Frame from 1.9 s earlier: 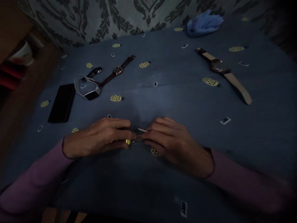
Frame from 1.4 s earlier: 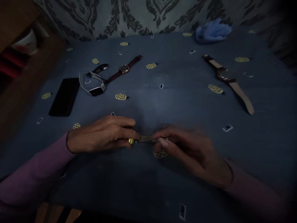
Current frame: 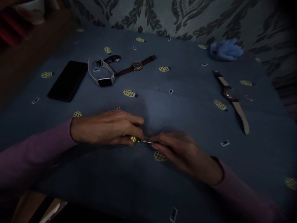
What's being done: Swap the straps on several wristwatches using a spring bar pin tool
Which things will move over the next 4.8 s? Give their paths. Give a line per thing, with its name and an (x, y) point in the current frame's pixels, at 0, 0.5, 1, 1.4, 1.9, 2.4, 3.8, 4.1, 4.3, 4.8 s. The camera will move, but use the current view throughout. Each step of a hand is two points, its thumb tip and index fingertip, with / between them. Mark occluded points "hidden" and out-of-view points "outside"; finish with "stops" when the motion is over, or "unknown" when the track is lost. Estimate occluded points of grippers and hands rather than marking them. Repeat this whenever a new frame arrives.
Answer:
metal spring bar tool: (149, 142) (147, 143) (146, 144) (143, 142) (142, 142) (144, 143) (145, 143) (143, 142) stops
left hand: (134, 144)/(139, 145) (133, 144)/(137, 145) (134, 144)/(135, 146) (133, 144)/(132, 145) (133, 144)/(133, 146) (133, 144)/(137, 146) (134, 145)/(139, 145) (134, 146)/(139, 145) (133, 145)/(137, 146) (133, 145)/(135, 146)
right hand: (153, 144)/(148, 145) (151, 145)/(147, 148) (153, 144)/(145, 148) (150, 147)/(146, 153) (160, 149)/(143, 148) (155, 148)/(147, 153) (151, 146)/(146, 150) unknown

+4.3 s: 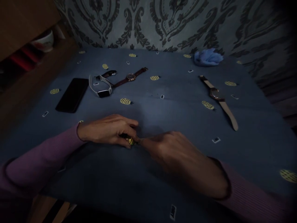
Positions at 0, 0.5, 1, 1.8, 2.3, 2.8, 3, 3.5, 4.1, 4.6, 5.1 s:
left hand: (131, 147)/(134, 147) (131, 147)/(133, 147) (131, 147)/(135, 147) (132, 147)/(134, 147) (131, 147)/(132, 147) (131, 145)/(128, 145) (130, 146)/(128, 146) (130, 146)/(130, 146) (131, 146)/(132, 147) (134, 145)/(132, 142) (134, 146)/(132, 144)
right hand: (148, 148)/(142, 150) (152, 146)/(139, 148) (150, 146)/(147, 155) (151, 146)/(147, 154) (152, 147)/(145, 153) (152, 146)/(148, 154) (145, 146)/(146, 152) (150, 145)/(145, 153) (150, 145)/(149, 153) (151, 145)/(149, 155) (152, 145)/(147, 154)

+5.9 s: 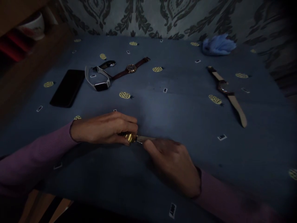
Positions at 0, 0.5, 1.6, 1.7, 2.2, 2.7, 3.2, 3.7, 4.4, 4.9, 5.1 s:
metal spring bar tool: (141, 142) (140, 142) (142, 143) (143, 143) (145, 143) (156, 134) (154, 128) (153, 127) (155, 126) stops
left hand: (131, 142)/(130, 144) (131, 142)/(132, 144) (132, 140)/(128, 143) (132, 140)/(128, 142) (132, 139)/(131, 140) (131, 141)/(128, 140) (131, 143)/(130, 139) (132, 147)/(130, 140) (134, 146)/(133, 138) stops
right hand: (152, 144)/(146, 152) (151, 145)/(146, 153) (154, 144)/(151, 156) (154, 144)/(152, 158) (156, 144)/(155, 159) (160, 140)/(149, 141) (150, 142)/(148, 140) (150, 140)/(149, 142) (150, 141)/(152, 143) stops

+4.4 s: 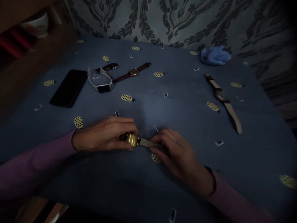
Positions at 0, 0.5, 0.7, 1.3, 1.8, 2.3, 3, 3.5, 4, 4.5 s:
right hand: (151, 145)/(153, 147) (151, 145)/(152, 147) (152, 145)/(153, 147) (151, 145)/(153, 147) (152, 145)/(152, 147) (151, 145)/(151, 147) (151, 145)/(152, 147) (151, 145)/(151, 147) (151, 144)/(143, 141) (151, 144)/(143, 141)

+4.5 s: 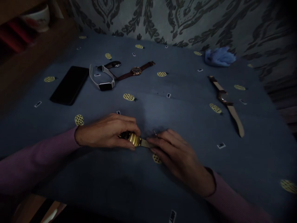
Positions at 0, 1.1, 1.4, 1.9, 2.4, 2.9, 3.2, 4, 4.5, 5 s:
left hand: (138, 150)/(138, 139) (138, 148)/(137, 140) (139, 149)/(138, 140) (139, 146)/(139, 138) (139, 143)/(141, 138) (138, 146)/(139, 137) (139, 147)/(139, 137) stops

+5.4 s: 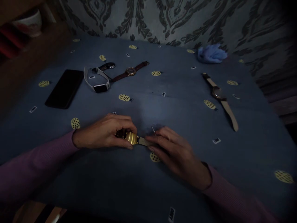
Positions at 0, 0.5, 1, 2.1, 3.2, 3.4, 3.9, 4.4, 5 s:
metal spring bar tool: (154, 131) (153, 135) (150, 139) (148, 142) (165, 145) (173, 138) (155, 141) (148, 140) (152, 144)
left hand: (136, 148)/(136, 137) (135, 149)/(136, 138) (135, 146)/(134, 141) (133, 140)/(141, 144) (134, 143)/(135, 146) (134, 143)/(136, 146) (133, 143)/(138, 146) (132, 142)/(135, 147) (132, 142)/(135, 147)
right hand: (151, 144)/(144, 140) (150, 144)/(142, 143) (151, 144)/(143, 148) (151, 146)/(144, 151) (153, 153)/(150, 139) (163, 136)/(155, 143) (149, 140)/(147, 144) (153, 140)/(149, 146) (149, 143)/(149, 151)

